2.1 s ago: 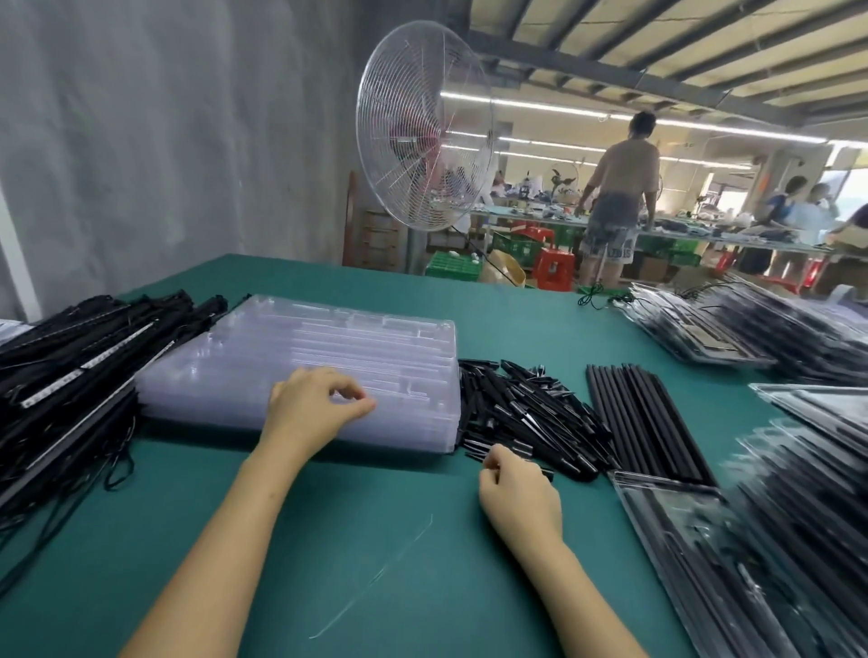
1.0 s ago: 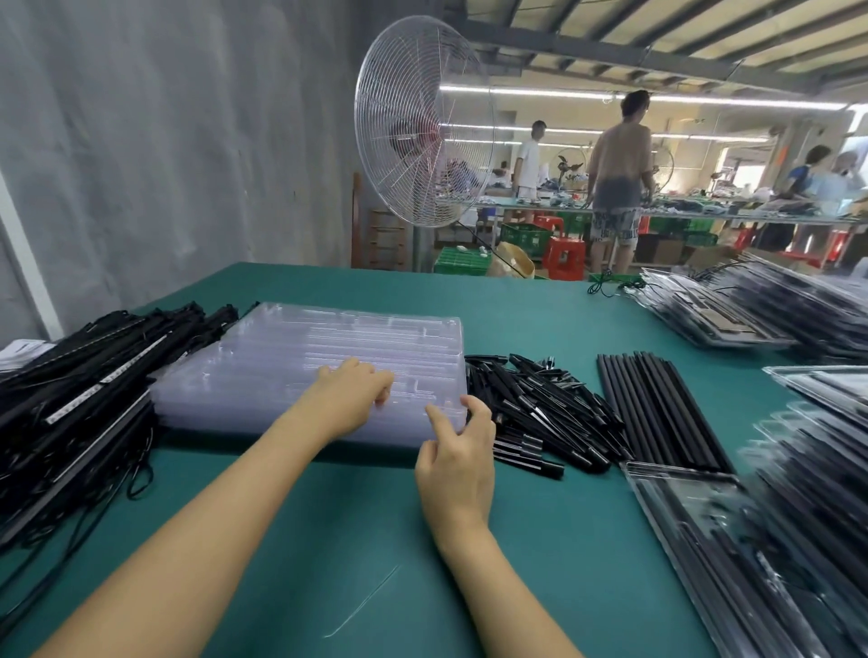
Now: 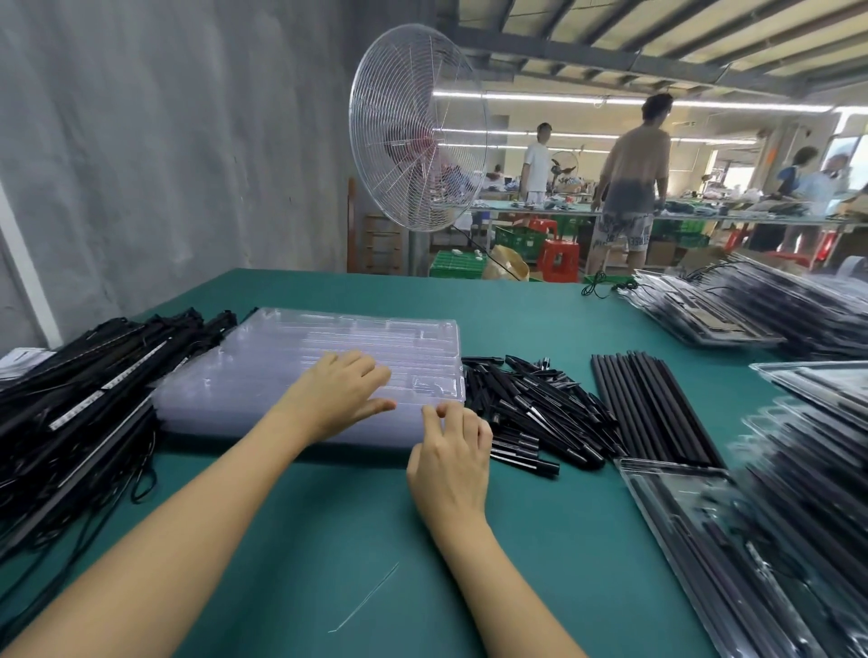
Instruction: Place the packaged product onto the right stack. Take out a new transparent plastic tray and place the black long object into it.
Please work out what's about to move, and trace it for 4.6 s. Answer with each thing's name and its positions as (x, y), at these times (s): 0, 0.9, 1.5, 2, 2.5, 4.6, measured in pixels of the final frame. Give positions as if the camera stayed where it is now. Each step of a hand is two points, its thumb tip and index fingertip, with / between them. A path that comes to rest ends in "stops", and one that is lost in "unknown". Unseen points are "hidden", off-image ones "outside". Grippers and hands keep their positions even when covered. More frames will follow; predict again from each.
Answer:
clear plastic clamshell tray: (330, 364) (318, 321) (321, 314) (322, 311) (335, 343) (402, 643)
left hand: (389, 408)/(371, 387) (367, 296)/(398, 299) (385, 288)/(398, 296) (389, 286)/(401, 294) (419, 366)/(404, 356) outside
right hand: (423, 465)/(424, 430) (415, 371)/(438, 386) (417, 387)/(431, 364) (415, 387)/(430, 365) (410, 382)/(430, 359) (556, 497)/(551, 496)

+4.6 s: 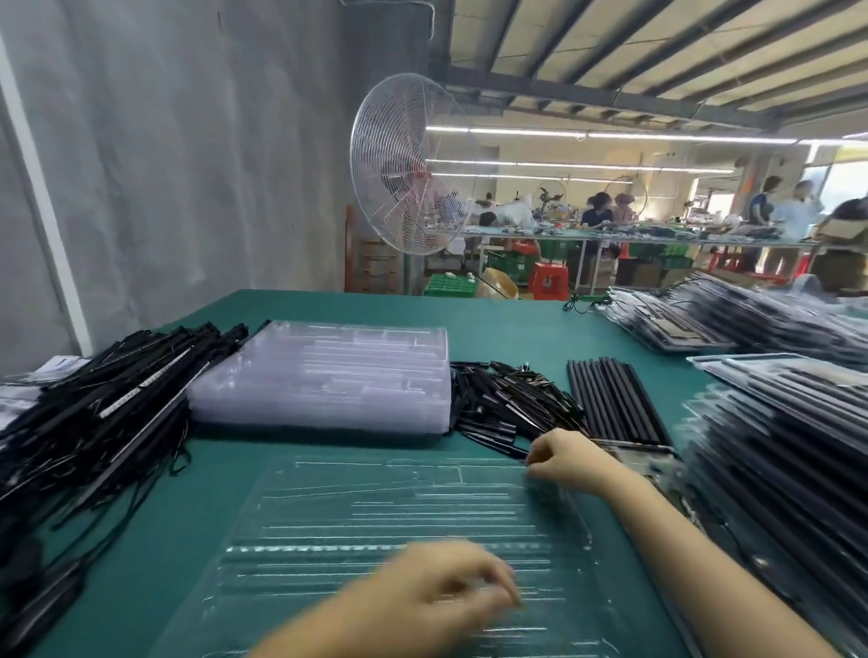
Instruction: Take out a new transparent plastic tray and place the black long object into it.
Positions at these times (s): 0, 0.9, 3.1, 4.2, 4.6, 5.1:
clear plastic clamshell tray: (400, 556) (416, 550) (417, 456) (405, 472) stops
long black tube: hidden (618, 396) (521, 375) (347, 386) (399, 456) (413, 469)
left hand: (540, 590)/(553, 598) (278, 468)/(274, 468) (294, 382)/(294, 357) (370, 370)/(388, 372) (317, 456)/(311, 448) (300, 455)/(288, 464)
right hand: (527, 466)/(524, 467) (638, 426)/(644, 422) (677, 369)/(662, 369) (458, 440)/(456, 442) (486, 475)/(498, 463) (534, 440)/(531, 442)

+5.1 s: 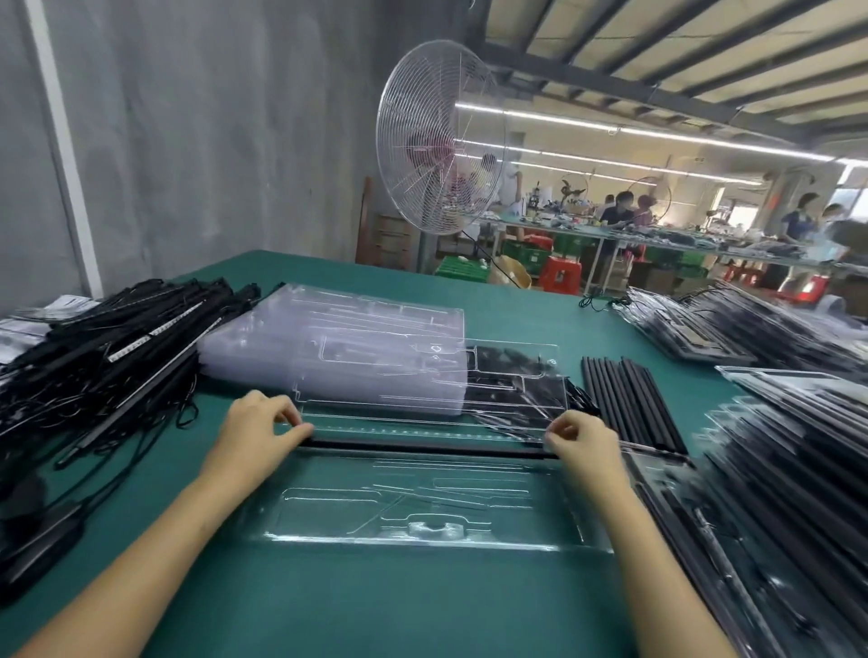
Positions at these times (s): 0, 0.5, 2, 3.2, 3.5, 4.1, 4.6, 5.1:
short black pointed stake: hidden hidden (484, 435) (487, 511) (491, 511) (487, 500) (444, 484) (444, 484)
left hand: (310, 422)/(297, 430) (304, 428)/(275, 426) (268, 399)/(281, 387) (439, 512)/(465, 483) (441, 513)/(465, 485) (129, 371)/(92, 328) (182, 340)/(155, 322) (167, 346)/(152, 346)
right hand: (549, 433)/(546, 435) (555, 462)/(569, 465) (488, 447)/(485, 436) (521, 512)/(512, 504) (493, 500)/(508, 498) (487, 479)/(511, 493) (473, 479)/(510, 481) (471, 482)/(505, 479)

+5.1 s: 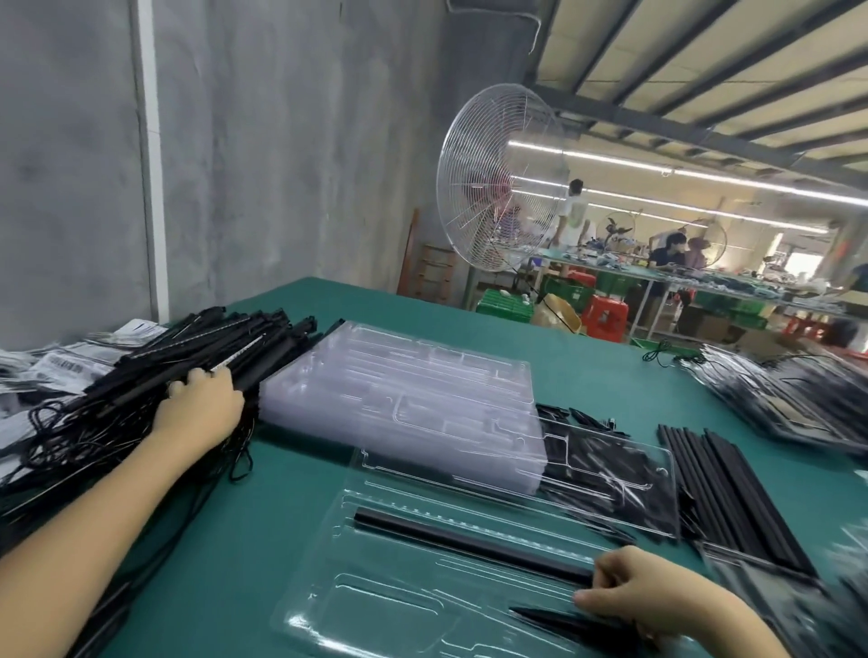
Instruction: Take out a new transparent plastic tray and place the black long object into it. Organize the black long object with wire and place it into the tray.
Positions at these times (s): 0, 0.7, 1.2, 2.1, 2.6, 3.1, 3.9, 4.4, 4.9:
clear plastic clamshell tray: (491, 536) (498, 544) (506, 573) stops
black folded LED lamp with cord: (197, 380) (211, 213) (453, 370) (493, 470) (514, 478) (447, 492) (519, 460) (598, 391) (560, 458)
left hand: (231, 387)/(215, 385) (190, 220)/(187, 242) (423, 411)/(410, 405) (225, 455)/(250, 468) (253, 479)/(256, 489) (242, 429)/(254, 422) (149, 405)/(171, 413) unknown
right hand: (561, 592)/(604, 595) (584, 573)/(617, 591) (435, 341)/(385, 359) (538, 417)/(514, 418) (553, 433)/(529, 431) (486, 436)/(456, 437) (572, 406)/(539, 397) (650, 352)/(627, 337) (615, 416)/(585, 405)

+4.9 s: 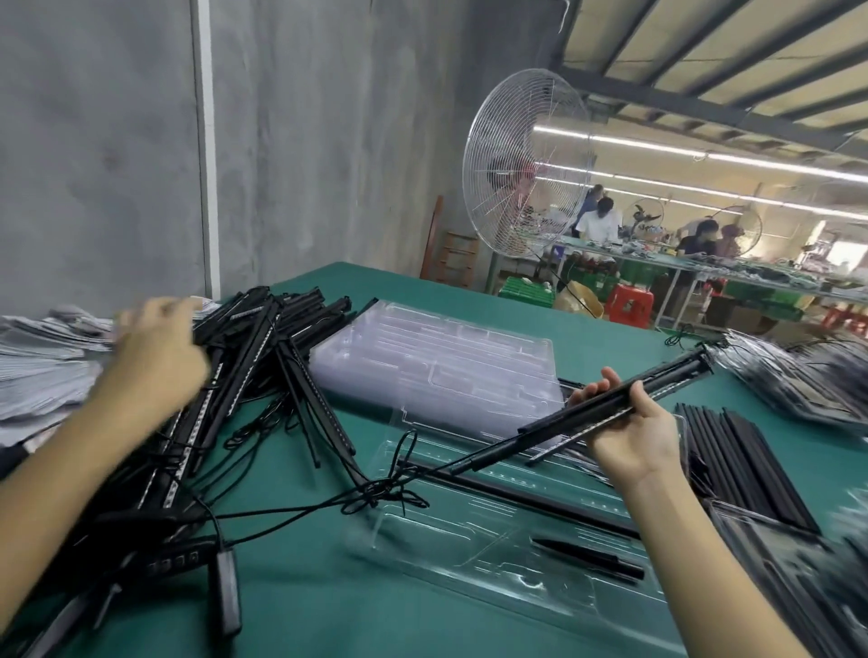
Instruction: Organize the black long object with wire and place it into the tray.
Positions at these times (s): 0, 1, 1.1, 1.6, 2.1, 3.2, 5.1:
black folded LED lamp with cord: (576, 414) (525, 498) (518, 516) (540, 507) (582, 519) (682, 339) (631, 440)
left hand: (191, 355)/(205, 314) (385, 445)/(368, 457) (381, 441)/(362, 453) (377, 447)/(341, 447) (370, 437)/(351, 450) (189, 375)/(169, 390) (148, 506)/(141, 502)
right hand: (628, 379)/(600, 369) (531, 436)/(505, 446) (513, 457)/(485, 471) (536, 435)/(506, 447) (595, 446)/(567, 452) (719, 309)/(706, 307) (593, 412)/(598, 400)

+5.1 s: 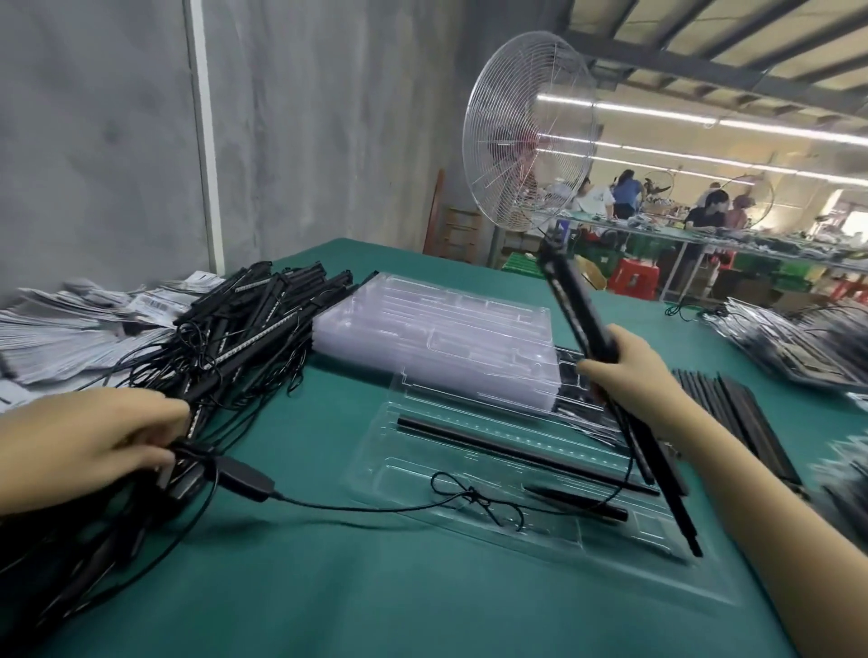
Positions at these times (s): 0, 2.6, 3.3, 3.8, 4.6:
black folded LED lamp with cord: (617, 393) (436, 260) (546, 256) (536, 376) (651, 304)
left hand: (167, 456)/(160, 451) outside (146, 302)/(160, 308) (268, 312)/(275, 313) (211, 266)/(201, 274)
right hand: (582, 369)/(587, 357) (398, 237)/(420, 224) (507, 233)/(535, 219) (474, 384)/(504, 360) (590, 288)/(613, 278)

